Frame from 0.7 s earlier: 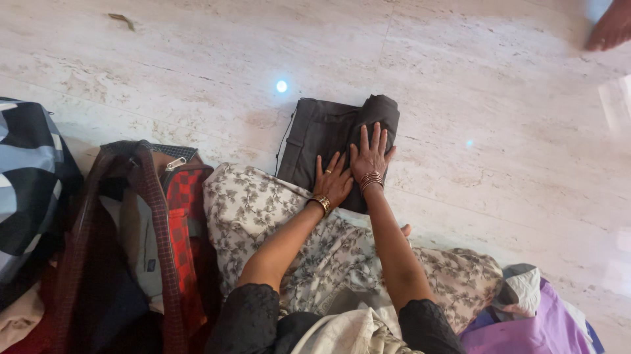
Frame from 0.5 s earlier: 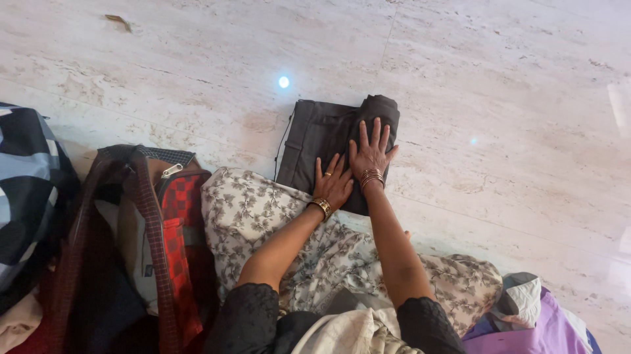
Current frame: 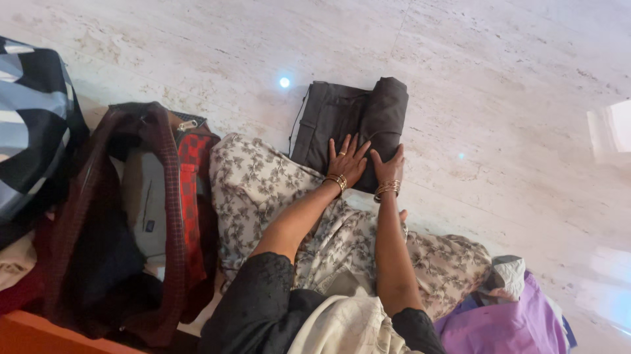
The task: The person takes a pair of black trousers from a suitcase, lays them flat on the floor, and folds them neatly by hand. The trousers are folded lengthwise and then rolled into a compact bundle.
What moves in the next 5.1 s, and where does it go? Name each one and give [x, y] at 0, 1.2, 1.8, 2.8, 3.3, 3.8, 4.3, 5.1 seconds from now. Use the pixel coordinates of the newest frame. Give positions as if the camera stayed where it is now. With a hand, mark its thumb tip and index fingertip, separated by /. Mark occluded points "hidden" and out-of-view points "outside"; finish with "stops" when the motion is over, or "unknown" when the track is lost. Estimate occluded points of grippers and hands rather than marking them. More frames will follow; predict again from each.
black trousers: [353, 130] [351, 154] [358, 165] [351, 166] [338, 182] [359, 154] [351, 195] [360, 171]
left hand: [365, 160]/[367, 141] [328, 174]/[335, 168] [374, 150]/[377, 130] [356, 129]/[345, 115] [326, 167]/[308, 139] [338, 161]/[323, 126] [305, 193]/[308, 184] [357, 172]/[352, 150]
right hand: [373, 148]/[404, 141] [338, 183]/[340, 164] [364, 183]/[364, 172] [373, 166]/[382, 156] [358, 189]/[375, 172] [400, 188]/[411, 176] [378, 225]/[388, 212] [381, 171]/[390, 159]

